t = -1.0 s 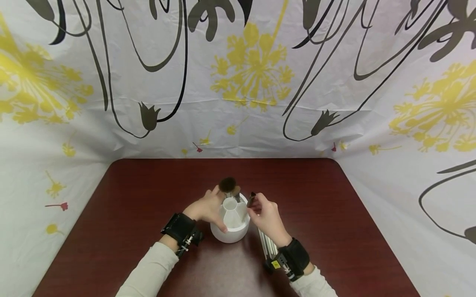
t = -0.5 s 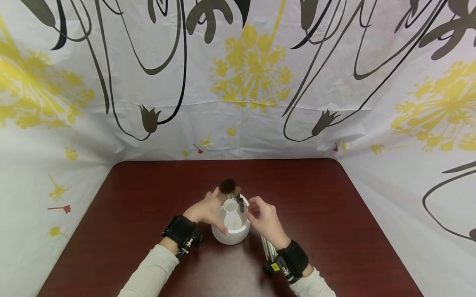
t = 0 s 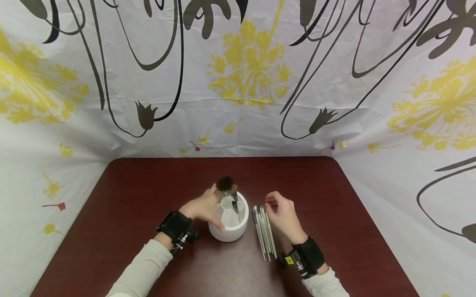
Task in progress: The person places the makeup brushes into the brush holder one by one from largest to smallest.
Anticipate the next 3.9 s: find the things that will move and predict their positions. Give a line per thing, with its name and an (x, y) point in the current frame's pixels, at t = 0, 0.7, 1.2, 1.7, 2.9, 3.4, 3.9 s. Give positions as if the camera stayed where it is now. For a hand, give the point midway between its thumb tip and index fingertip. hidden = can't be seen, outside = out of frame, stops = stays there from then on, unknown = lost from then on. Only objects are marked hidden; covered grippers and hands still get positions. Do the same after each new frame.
pale blue white-tipped brush: (259, 229) (259, 229) (259, 229) (259, 226) (260, 220) (261, 216) (263, 217)
right hand: (268, 203) (266, 220) (261, 223) (262, 227) (260, 224) (260, 222) (266, 217)

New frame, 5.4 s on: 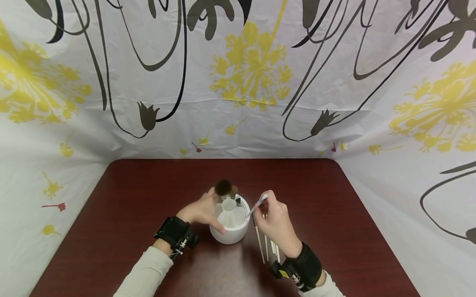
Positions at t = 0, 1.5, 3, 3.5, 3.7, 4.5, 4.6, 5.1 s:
right hand: (261, 205) (250, 216) (276, 221) (275, 228) stops

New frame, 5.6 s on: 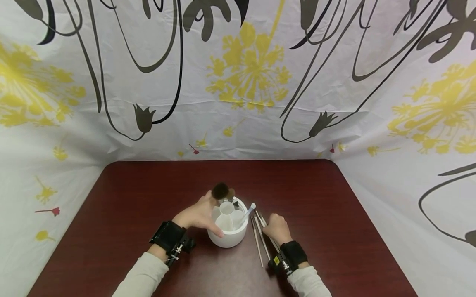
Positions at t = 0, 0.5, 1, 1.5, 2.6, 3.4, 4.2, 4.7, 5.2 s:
slim brown-tipped eyeshadow brush: (269, 232) (270, 231) (273, 227) (273, 222) (264, 211) (250, 210) (246, 218) stops
right hand: (271, 231) (271, 229) (272, 221) (274, 215) (267, 209) (255, 209) (250, 217) (249, 219) (252, 214)

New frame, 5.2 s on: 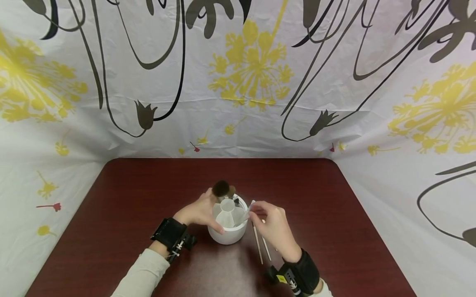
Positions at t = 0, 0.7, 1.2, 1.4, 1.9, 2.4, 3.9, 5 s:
slim dark angled brush: (282, 237) (282, 237) (282, 237) (282, 237) (282, 236) (282, 236) (276, 210) (262, 200)
right hand: (253, 211) (279, 205) (279, 220) (279, 224) (282, 230) (282, 230) (280, 206) (269, 199)

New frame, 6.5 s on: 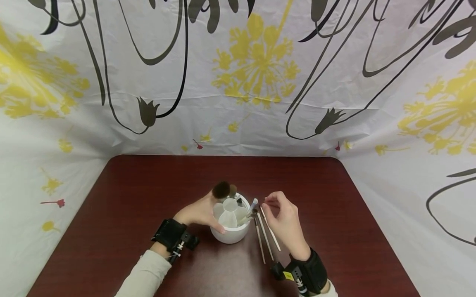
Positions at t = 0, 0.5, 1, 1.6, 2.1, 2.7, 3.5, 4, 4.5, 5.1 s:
black-bristled makeup brush: (239, 202) (238, 198) (234, 195) stops
pale blue white-tipped brush: (250, 210) (247, 199) (239, 191) stops
slim brown-tipped eyeshadow brush: (247, 216) (248, 207) (245, 195) stops
slim dark angled brush: (248, 218) (250, 210) (248, 198) stops
slim white small-tipped brush: (270, 228) (270, 228) (270, 228) (270, 228) (270, 228) (269, 225) (270, 224) (271, 219) (271, 213) (267, 206)
right hand: (268, 204) (274, 206) (277, 211) (274, 221) (273, 226) (274, 230) (274, 231) (275, 226) (274, 220) (271, 212)

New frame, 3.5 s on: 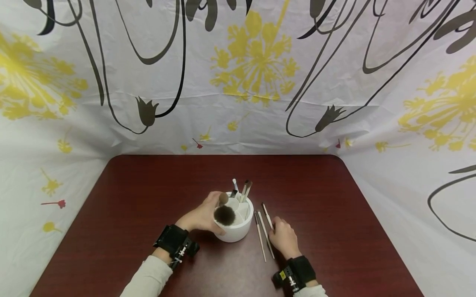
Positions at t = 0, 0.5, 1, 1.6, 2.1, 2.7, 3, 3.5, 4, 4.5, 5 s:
slim white small-tipped brush: (270, 223) (271, 218) (271, 212) (267, 205) (263, 200) (259, 197) (257, 200) (254, 201) (254, 203) (252, 206) (248, 208)
right hand: (275, 230) (276, 225) (275, 218) (271, 211) (266, 205) (262, 200) (260, 201) (258, 205) stops

